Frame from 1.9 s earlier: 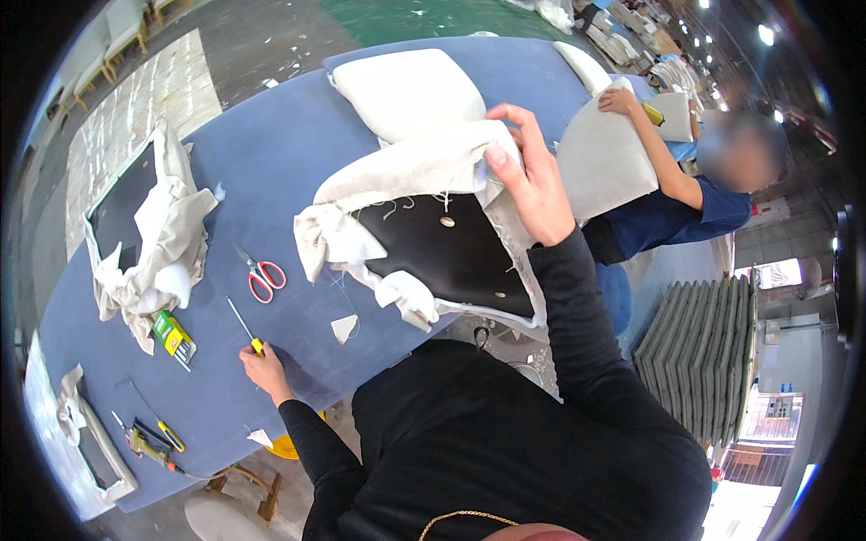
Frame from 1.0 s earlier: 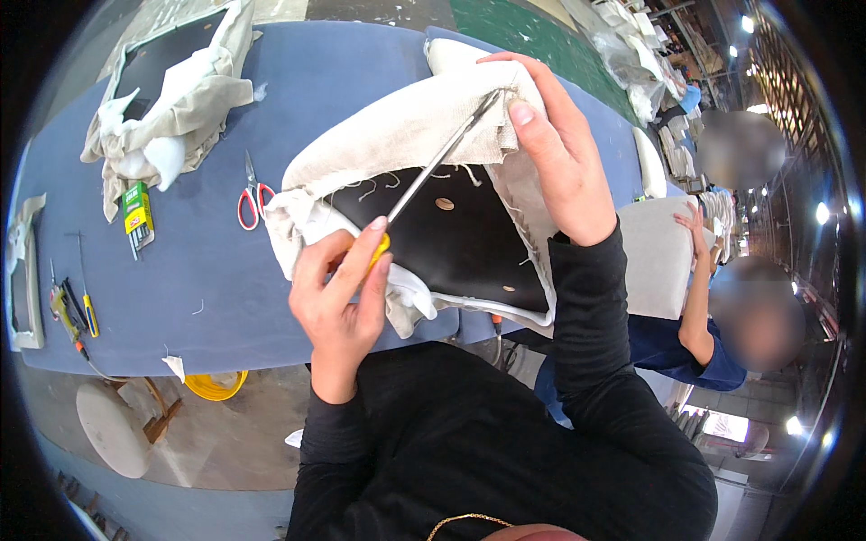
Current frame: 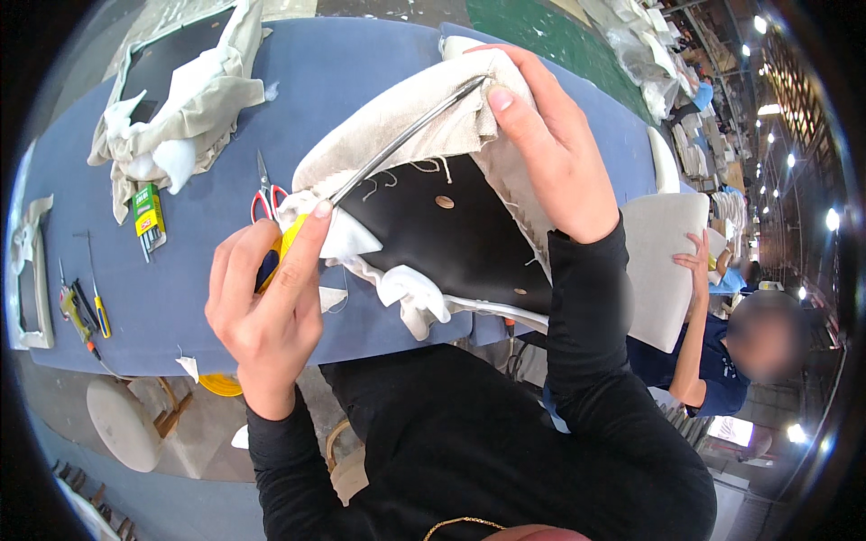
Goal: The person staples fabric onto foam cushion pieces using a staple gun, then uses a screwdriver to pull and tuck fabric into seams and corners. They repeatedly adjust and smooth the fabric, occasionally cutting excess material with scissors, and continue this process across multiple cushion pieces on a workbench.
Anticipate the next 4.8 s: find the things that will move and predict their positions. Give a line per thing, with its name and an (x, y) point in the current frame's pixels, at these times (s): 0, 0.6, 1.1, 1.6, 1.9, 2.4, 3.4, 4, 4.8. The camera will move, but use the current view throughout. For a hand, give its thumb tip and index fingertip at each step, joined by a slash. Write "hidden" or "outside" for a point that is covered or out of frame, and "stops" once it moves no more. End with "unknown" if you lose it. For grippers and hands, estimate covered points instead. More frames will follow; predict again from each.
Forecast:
beige fabric-covered seat cushion with black backing: (426, 196) (446, 220) (447, 217) (441, 214) (445, 211) (480, 234) (543, 375) (498, 336) (479, 342)
yellow-handled screwdriver: (345, 189) (459, 217) (456, 187) (453, 207) (459, 203) (272, 262) (259, 271) stops
left hand: (304, 245)/(317, 208) (446, 264)/(444, 228) (433, 240)/(423, 208) (442, 244)/(433, 217) (428, 236)/(446, 222) (290, 263)/(336, 290) (552, 410)/(573, 385) (484, 354)/(515, 310) (478, 395)/(488, 278)
right hand: (490, 94)/(484, 61) (532, 136)/(522, 91) (540, 119)/(528, 84) (528, 117)/(518, 81) (532, 122)/(525, 86) (525, 173)/(527, 104) (617, 298)/(589, 285) (477, 356)/(523, 323) (478, 399)/(486, 356)

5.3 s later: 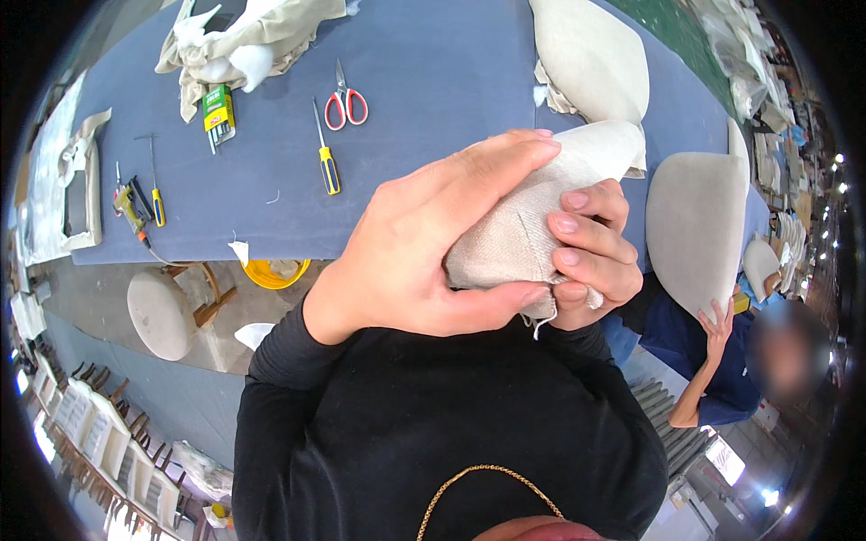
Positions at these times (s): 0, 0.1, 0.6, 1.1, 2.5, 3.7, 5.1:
beige fabric-covered seat cushion with black backing: (534, 216) (535, 221) (443, 163) (389, 175) (502, 110) (461, 73) (490, 86)
small cream square piece: hidden hidden hidden hidden (596, 124) (556, 101) (549, 144)
left hand: (511, 278)/(547, 150) (515, 279)/(544, 158) (251, 246)/(246, 157) (229, 313)/(187, 274) (497, 160)/(478, 70) (487, 126)/(504, 18) (512, 165)/(525, 52)
right hand: (544, 295)/(541, 253) (552, 301)/(546, 261) (627, 177)/(635, 164) (505, 205)/(503, 201) (596, 130)/(573, 135) (562, 51)/(552, 116) (546, 108)/(581, 170)

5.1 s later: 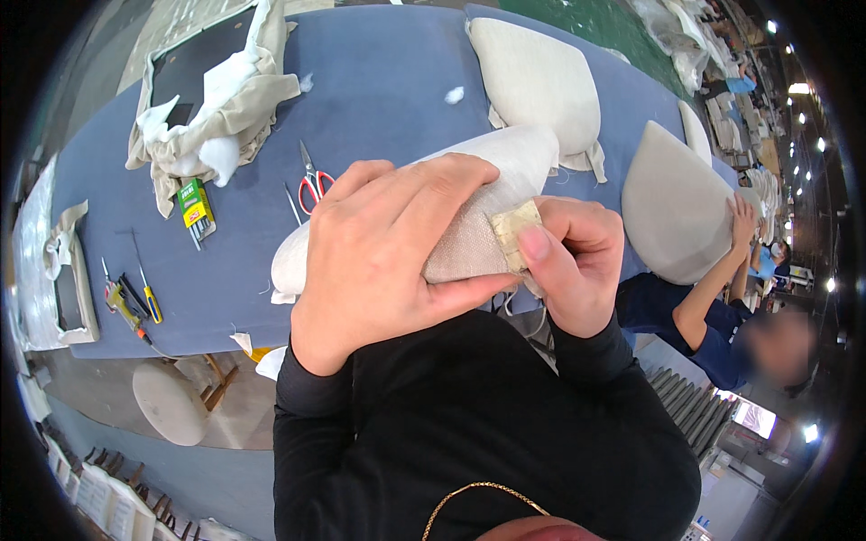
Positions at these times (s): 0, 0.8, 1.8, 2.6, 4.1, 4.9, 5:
beige fabric-covered seat cushion with black backing: (460, 210) (511, 169) (515, 170) (501, 177) (366, 194) (490, 215) (488, 220)
yellow pneumatic staple gun: (547, 260) (547, 260) (541, 241) (602, 214) (574, 274) stops
small cream square piece: (516, 233) (533, 224) (460, 247) (460, 247) (460, 247) hidden hidden
left hand: (488, 271)/(487, 175) (503, 210)/(494, 133) (511, 93)/(493, 48) (529, 96)/(535, 55) (189, 202)/(203, 170) (328, 231)/(313, 217) (331, 253)/(314, 234)
right hand: (510, 232)/(545, 269) (528, 229)/(528, 256) (526, 254)/(540, 239) (547, 199)/(580, 162) (502, 251)/(528, 234) (601, 254)/(618, 227) (591, 244)/(613, 217)

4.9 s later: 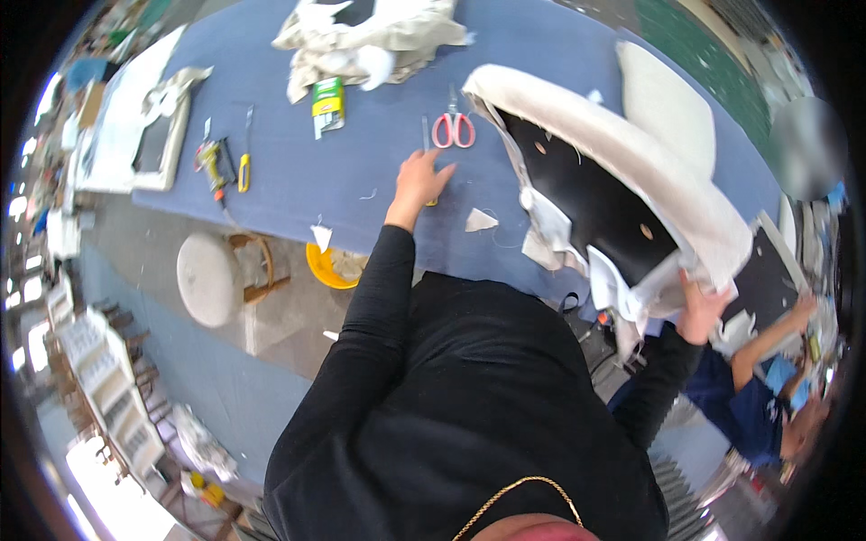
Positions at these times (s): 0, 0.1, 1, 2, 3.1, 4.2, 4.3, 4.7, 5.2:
beige fabric-covered seat cushion with black backing: (609, 196) (606, 198) (605, 188) (632, 247) (530, 249) (530, 249) (530, 249) (530, 249) (622, 208)
yellow-handled screwdriver: (426, 142) (426, 142) (426, 142) (426, 142) (373, 135) (705, 158) (706, 160) (694, 134) (706, 85)
tuft of white stuffing: hidden hidden hidden (673, 292) (672, 185) (703, 185) (699, 185) (687, 162) (716, 123)
left hand: (452, 165)/(443, 149) (443, 191)/(433, 168) (607, 294)/(610, 278) (651, 277)/(682, 230) (389, 153)/(388, 154) (699, 198)/(679, 186) (698, 199)/(680, 187) (681, 167)/(671, 157) (719, 135)/(703, 113)
right hand: (687, 273)/(706, 256) (683, 256)/(706, 242) (712, 183)/(721, 196) (690, 334)/(719, 265) (661, 203)/(656, 227) (725, 201)/(703, 197) (710, 200)/(693, 189) (677, 243)/(686, 234) (701, 248)/(721, 231)

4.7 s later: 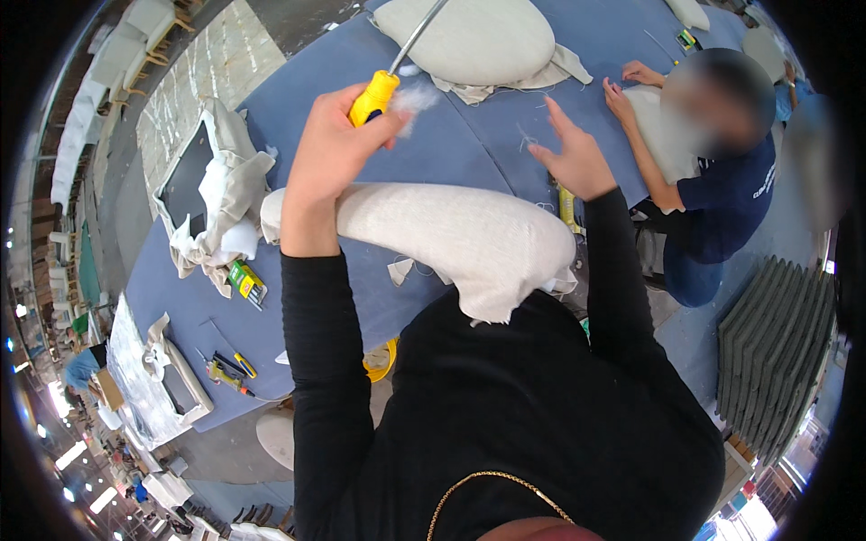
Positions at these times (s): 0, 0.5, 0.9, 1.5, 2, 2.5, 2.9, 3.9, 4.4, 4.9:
beige fabric-covered seat cushion with black backing: (440, 241) (427, 196) (388, 204) (402, 199) (398, 190) (386, 189) (398, 201) (419, 272) (400, 279) (395, 273)
yellow-handled screwdriver: (392, 72) (292, 77) (427, 83) (401, 148) (448, 217) (438, 227) (412, 305) (358, 405) (376, 424) (395, 439)
tuft of white stuffing: (415, 101) (327, 87) (438, 154) (425, 162) (454, 163) hidden hidden hidden hidden hidden
left hand: (411, 116)/(400, 118) (329, 102)/(322, 89) (422, 169)/(389, 153) (411, 229)/(391, 217) (424, 264)/(408, 246) (413, 267)/(395, 246) (383, 328)/(360, 299) (362, 412)/(339, 379) (365, 430)/(343, 398) (372, 441)/(349, 415)
right hand: (536, 139)/(541, 118) (486, 173)/(468, 144) (417, 132)/(428, 120) (438, 145)/(436, 118) (453, 144)/(460, 115) (464, 181)/(454, 165) (469, 244)/(394, 143) (482, 322)/(399, 245) (468, 339)/(405, 281) (462, 336)/(416, 281)

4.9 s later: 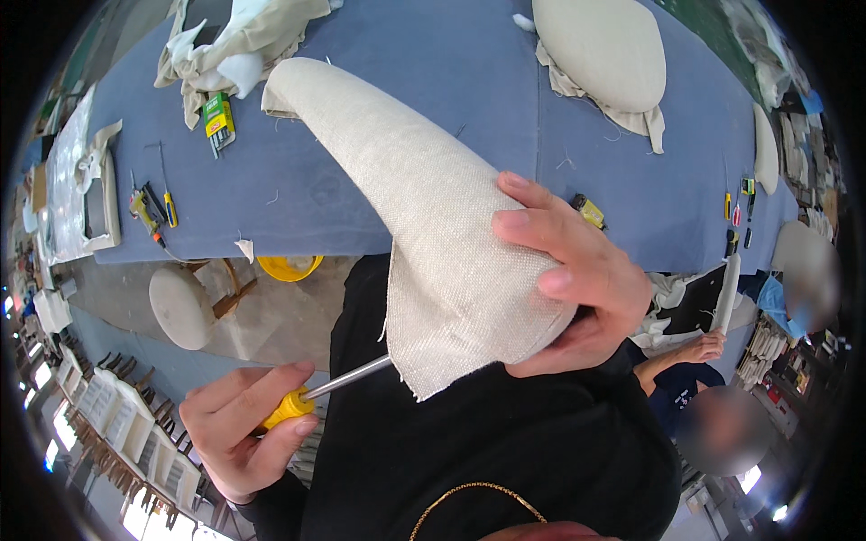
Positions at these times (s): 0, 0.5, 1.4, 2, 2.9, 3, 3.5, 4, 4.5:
beige fabric-covered seat cushion with black backing: (433, 216) (448, 211) (425, 220) (435, 209) (458, 193) (459, 194) (467, 217) (458, 212) (458, 223)
yellow-handled screwdriver: (318, 392) (303, 371) (291, 365) (293, 348) (323, 304) (323, 300) (299, 321) (315, 340) (293, 342)
left hand: (323, 421)/(296, 369) (305, 401)/(287, 352) (299, 391)/(280, 338) (285, 378)/(265, 326) (327, 328)/(314, 279) (323, 327)/(313, 276) (303, 349)/(292, 295) (312, 368)/(298, 315) (290, 379)/(284, 325)
right hand: (492, 344)/(532, 281) (483, 363)/(579, 215) (487, 367)/(533, 266) (497, 322)/(545, 275) (517, 300)/(567, 277) (509, 306)/(557, 281) (508, 345)/(601, 254) (507, 319)/(563, 269) (510, 335)/(569, 284)

